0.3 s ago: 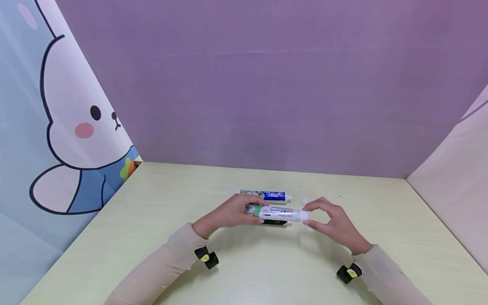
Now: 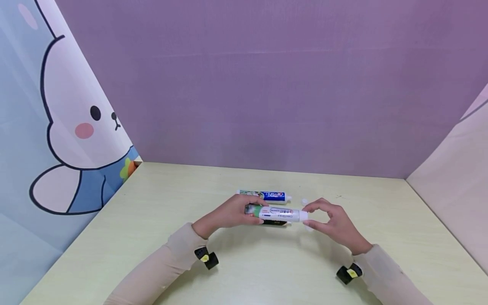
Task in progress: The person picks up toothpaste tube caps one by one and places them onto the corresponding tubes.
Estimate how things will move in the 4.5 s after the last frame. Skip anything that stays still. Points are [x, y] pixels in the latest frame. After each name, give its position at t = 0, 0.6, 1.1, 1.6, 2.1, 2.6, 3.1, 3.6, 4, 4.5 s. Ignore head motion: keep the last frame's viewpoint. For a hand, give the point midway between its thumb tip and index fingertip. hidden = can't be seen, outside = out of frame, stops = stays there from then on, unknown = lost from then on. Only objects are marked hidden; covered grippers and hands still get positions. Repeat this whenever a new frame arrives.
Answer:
white and green toothpaste tube: [273, 213] [273, 214] [270, 220] [267, 229] [266, 236] [266, 242] stops
left hand: [264, 216] [264, 218] [262, 223] [260, 232] [258, 240] [258, 246] stops
right hand: [303, 219] [304, 220] [308, 219] [309, 220] [309, 222] [308, 225] [308, 227] stops

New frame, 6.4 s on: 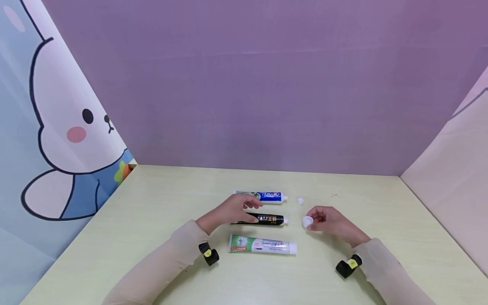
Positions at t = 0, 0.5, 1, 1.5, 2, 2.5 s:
left hand: [259, 214] [261, 216] [259, 222] stops

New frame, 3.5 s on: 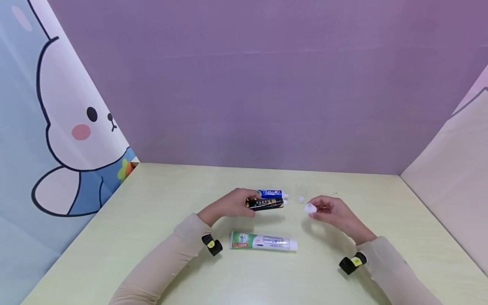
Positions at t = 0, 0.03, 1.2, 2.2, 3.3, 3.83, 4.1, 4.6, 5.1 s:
black toothpaste tube: [258, 204] [258, 204] [271, 203] [274, 204] [274, 203] [276, 197] [278, 194] [280, 189] [280, 190]
large white toothpaste cap: [310, 208] [310, 209] [305, 202] [304, 204] [305, 202] [306, 196] [308, 193] [309, 186] [309, 188]
left hand: [257, 208] [257, 208] [270, 206] [273, 208] [275, 207] [277, 200] [279, 196] stops
right hand: [308, 212] [307, 212] [303, 204] [301, 205] [303, 204] [306, 198] [307, 193] [311, 189] [310, 189]

